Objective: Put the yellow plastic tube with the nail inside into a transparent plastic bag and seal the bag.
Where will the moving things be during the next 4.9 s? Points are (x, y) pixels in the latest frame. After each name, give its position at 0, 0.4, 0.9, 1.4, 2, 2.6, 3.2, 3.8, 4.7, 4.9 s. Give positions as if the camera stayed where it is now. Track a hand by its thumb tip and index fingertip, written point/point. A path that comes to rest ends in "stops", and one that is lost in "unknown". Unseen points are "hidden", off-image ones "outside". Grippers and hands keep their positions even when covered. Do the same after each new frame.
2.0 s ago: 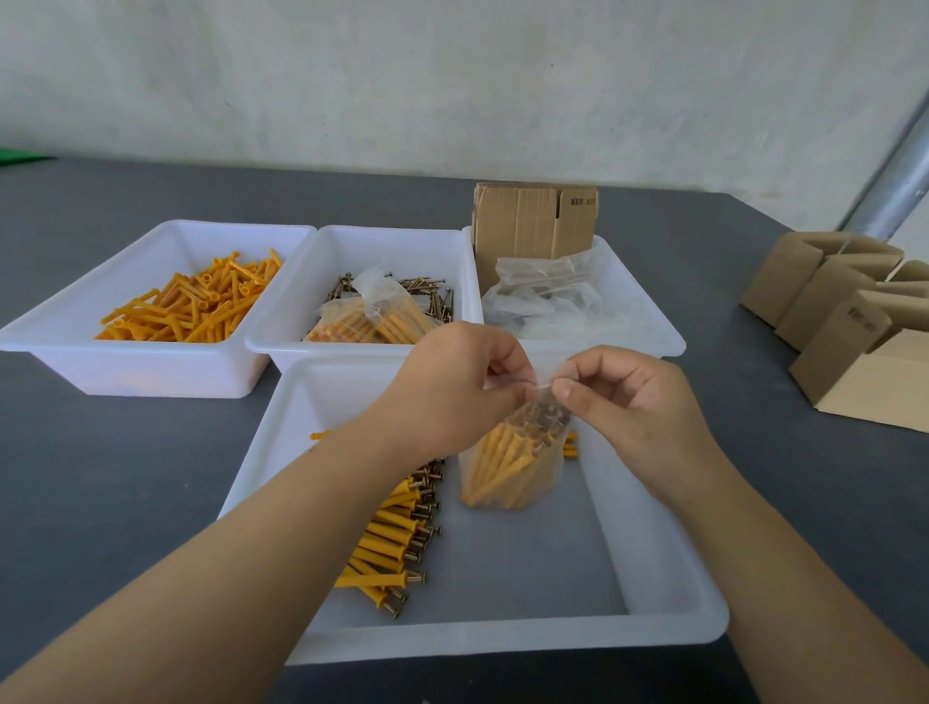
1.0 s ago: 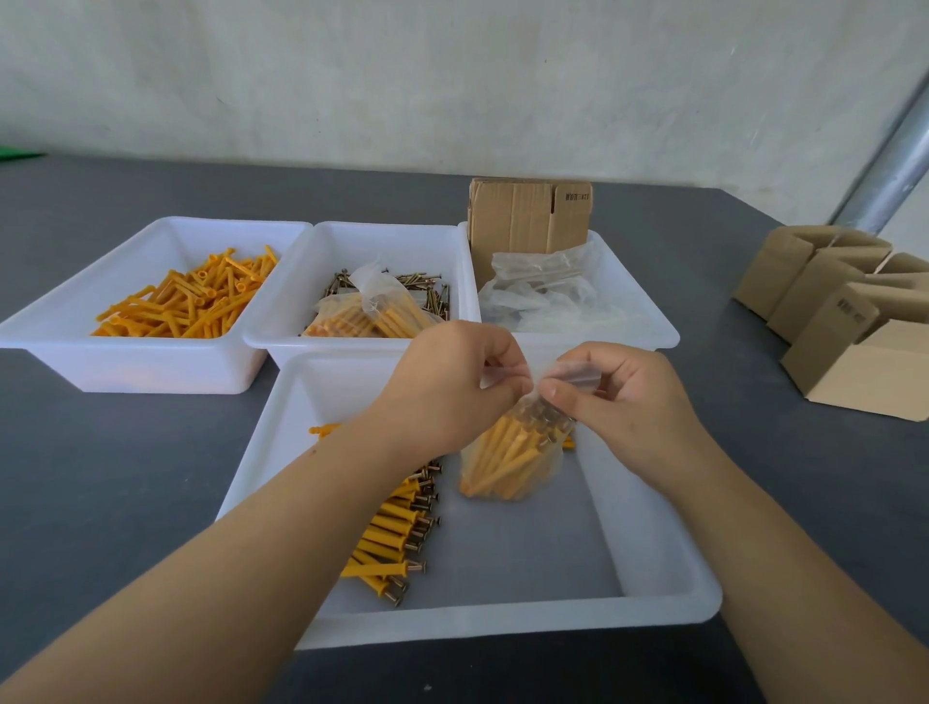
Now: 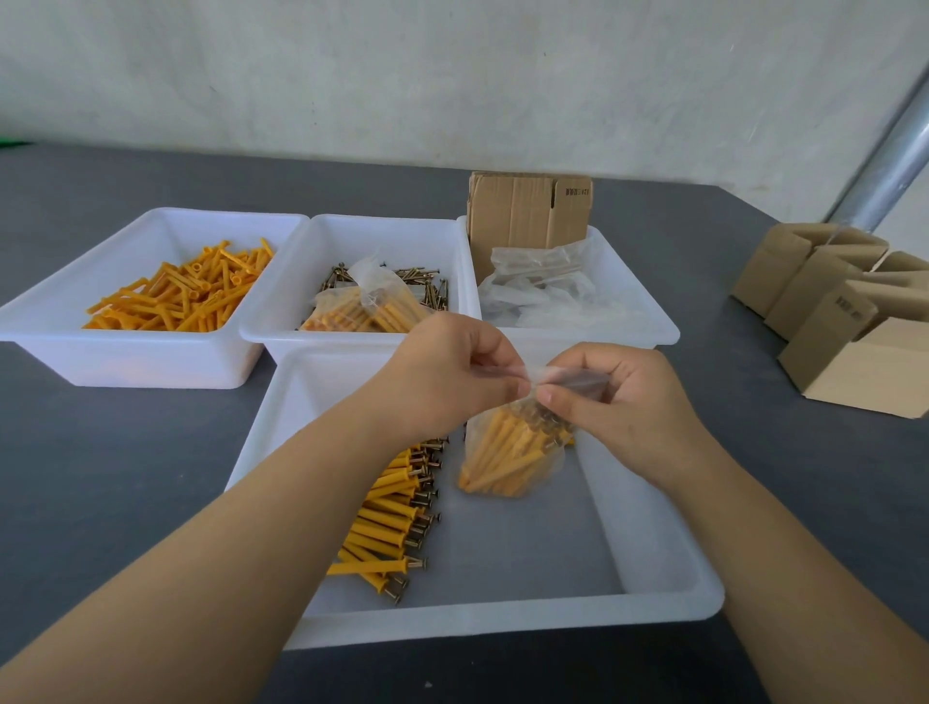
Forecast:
clear zip bag packed with yellow tubes: (514, 440) (514, 442) (518, 441) (513, 437) (510, 436) (509, 434) (504, 432) (485, 428) (409, 233) (369, 223)
left hand: (525, 384)/(523, 380) (529, 391)/(528, 387) (521, 383)/(520, 380) (506, 382)/(500, 382) (486, 381)/(479, 376) (479, 378)/(466, 372) (521, 375)/(513, 379) (505, 360)/(489, 370) (381, 215)/(365, 222) (328, 216)/(321, 224)
right hand: (538, 392)/(540, 388) (538, 396)/(540, 393) (543, 387)/(547, 388) (548, 384)/(550, 384) (550, 380)/(550, 382) (550, 379)/(553, 377) (538, 381)/(541, 378) (578, 378)/(595, 384) (495, 257)/(489, 250) (571, 256)/(560, 249)

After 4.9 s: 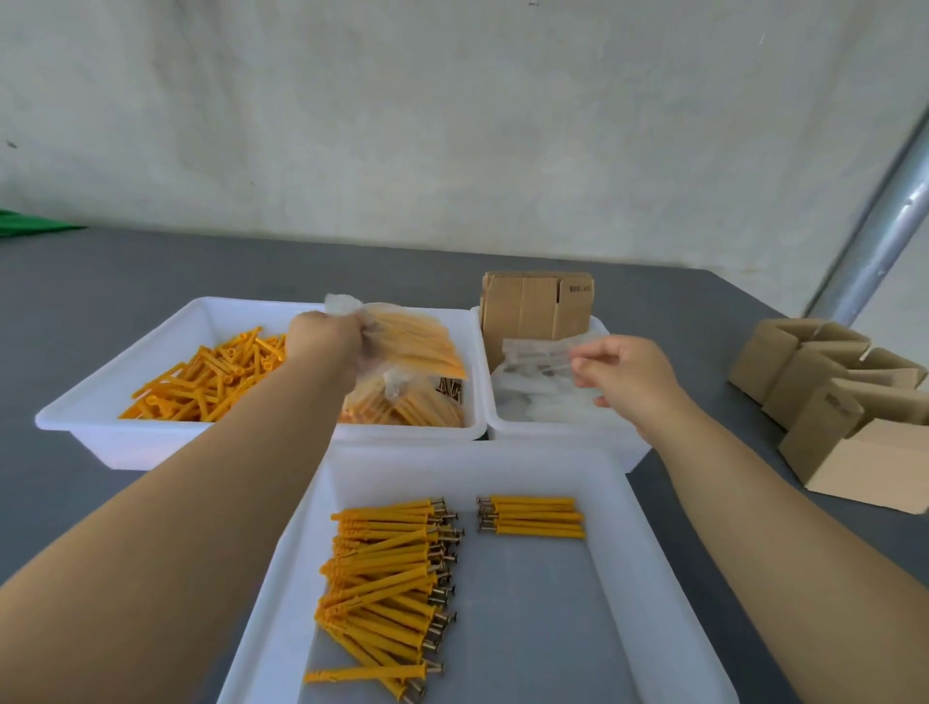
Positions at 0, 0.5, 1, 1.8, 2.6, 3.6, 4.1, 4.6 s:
clear zip bag packed with yellow tubes: (406, 343) (431, 369) (411, 400) stops
clear zip bag: (544, 388) (544, 388) (543, 360) (501, 443) (469, 479) (481, 453) (465, 514) (483, 525)
left hand: (363, 320)/(356, 327) (399, 363)/(389, 323) (477, 368)/(440, 322) (441, 454)/(411, 460) (398, 406)/(418, 432) (411, 404)/(402, 353) (431, 458)/(423, 491) (454, 515)/(433, 467)
right hand: (578, 360)/(568, 354) (568, 425)/(578, 413) (557, 331)/(548, 337) (568, 408)/(545, 417) (537, 406)/(527, 452) (555, 416)/(549, 404) (530, 420)/(501, 452) (497, 484)/(492, 449)

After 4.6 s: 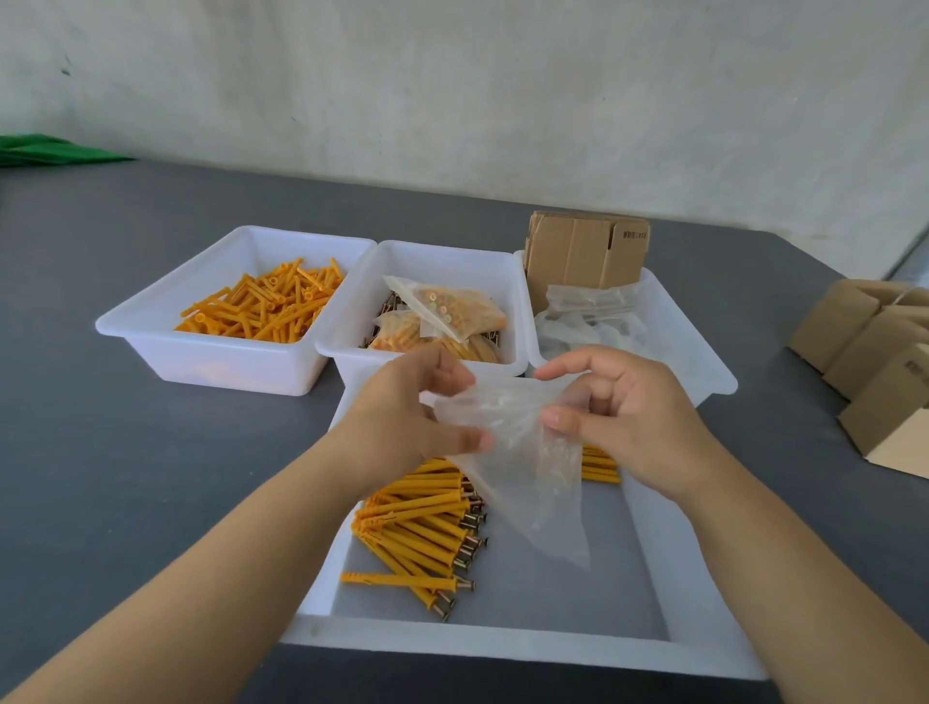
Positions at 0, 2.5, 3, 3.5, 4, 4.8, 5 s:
clear zip bag: (523, 453) (434, 521) (460, 474) (506, 476) (509, 533) (507, 536) (505, 523)
pair of yellow tubes with nails: (405, 581) hidden hidden (569, 390) (577, 432) (555, 447) (534, 474)
left hand: (493, 441)/(474, 393) (384, 462)/(394, 460) (400, 420)/(404, 428) (463, 430)/(470, 428) (485, 451)/(503, 457) (477, 452)/(501, 458) (489, 432)/(511, 447)

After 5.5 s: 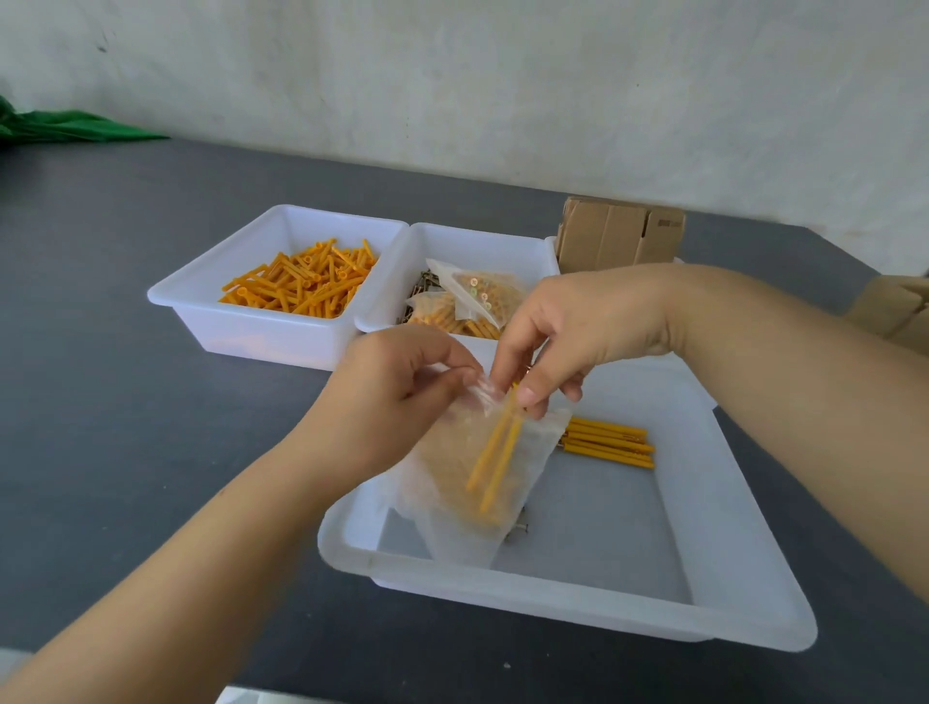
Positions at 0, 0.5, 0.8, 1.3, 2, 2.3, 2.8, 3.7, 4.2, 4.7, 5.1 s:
clear zip bag: (476, 467) (446, 471) (458, 480) (462, 477) (464, 475) (464, 475) (460, 475) (447, 461) (450, 459) (440, 459) (442, 461)
pair of yellow tubes with nails: (498, 450) (455, 511) (465, 512) (469, 516) (465, 517) (465, 517) (459, 518) hidden hidden hidden hidden
pair of yellow tubes with nails: hidden hidden hidden hidden hidden hidden (480, 453) (463, 426) hidden hidden hidden
left hand: (463, 371)/(479, 382) (451, 385)/(464, 394) (466, 407)/(489, 414) (427, 412)/(452, 419) (428, 417)/(451, 423) (428, 418)/(451, 424) (425, 413)/(453, 418) (434, 391)/(460, 397) (419, 382)/(449, 388) (403, 384)/(438, 387) (406, 384)/(441, 388)
right hand: (519, 400)/(498, 396) (480, 438)/(496, 447) (506, 435)/(506, 453) (509, 404)/(491, 410) (487, 498)/(511, 479) (493, 462)/(496, 451) (497, 459)/(483, 448) (473, 393)/(456, 384) (543, 323)/(520, 334) (471, 528)/(474, 507) (493, 511)/(490, 498)

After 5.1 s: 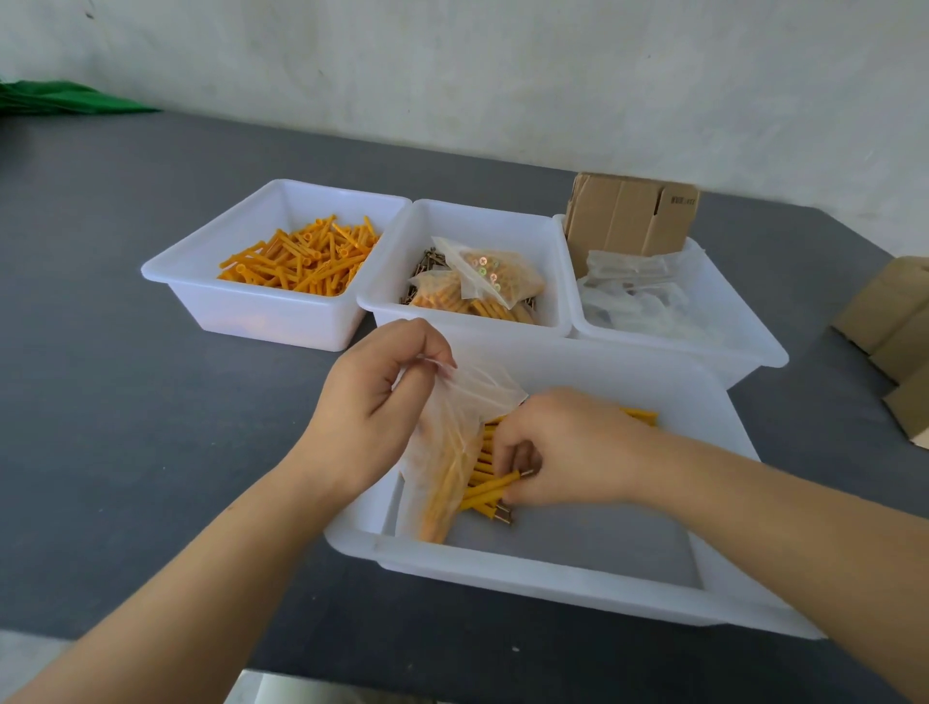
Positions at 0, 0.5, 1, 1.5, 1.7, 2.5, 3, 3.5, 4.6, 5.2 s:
pair of yellow tubes with nails: (482, 491) (578, 297) (454, 415) hidden hidden hidden hidden hidden hidden hidden
pair of yellow tubes with nails: hidden hidden hidden hidden hidden (495, 426) (545, 333) (454, 430) hidden hidden
left hand: (414, 363)/(451, 367) (435, 377)/(475, 383) (436, 354)/(464, 367) (409, 352)/(447, 357) (407, 361)/(448, 365) (407, 361)/(448, 368) (424, 369)/(454, 380) (427, 359)/(457, 374) (401, 360)/(441, 362) (402, 362)/(442, 366)
right hand: (502, 495)/(499, 481) (635, 280)/(622, 262) (479, 369)/(450, 360) (512, 327)/(505, 328) (503, 452)/(515, 441) (500, 427)/(507, 426) (576, 321)/(555, 322) (460, 366)/(450, 360) (477, 503)/(494, 487) (504, 520)/(518, 516)

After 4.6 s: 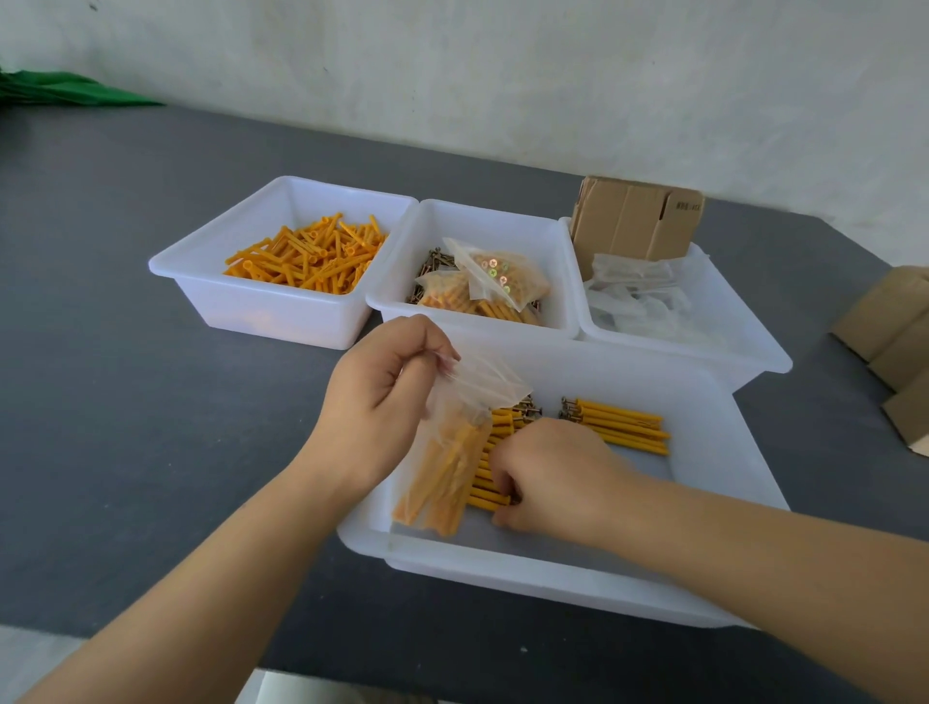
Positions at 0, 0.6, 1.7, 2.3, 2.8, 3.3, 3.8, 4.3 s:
clear zip bag: (453, 441) (454, 446) (465, 459) (453, 446) stops
pair of yellow tubes with nails: hidden (493, 515) (502, 379) hidden hidden hidden hidden hidden
pair of yellow tubes with nails: hidden hidden (498, 491) (498, 491) (498, 491) (496, 515) (506, 511) (609, 317)
left hand: (417, 359)/(456, 362) (418, 362)/(457, 366) (456, 367)/(482, 386) (420, 355)/(459, 362) (420, 359)/(459, 365) (421, 359)/(460, 366) (424, 358)/(463, 367) (430, 360)/(468, 372)
right hand: (486, 503)/(503, 488) (513, 520)/(528, 516) (514, 376)/(495, 374) (531, 454)/(531, 449) (491, 497)/(519, 494) (521, 506)/(527, 506) (549, 500)/(562, 506) (655, 318)/(650, 325)

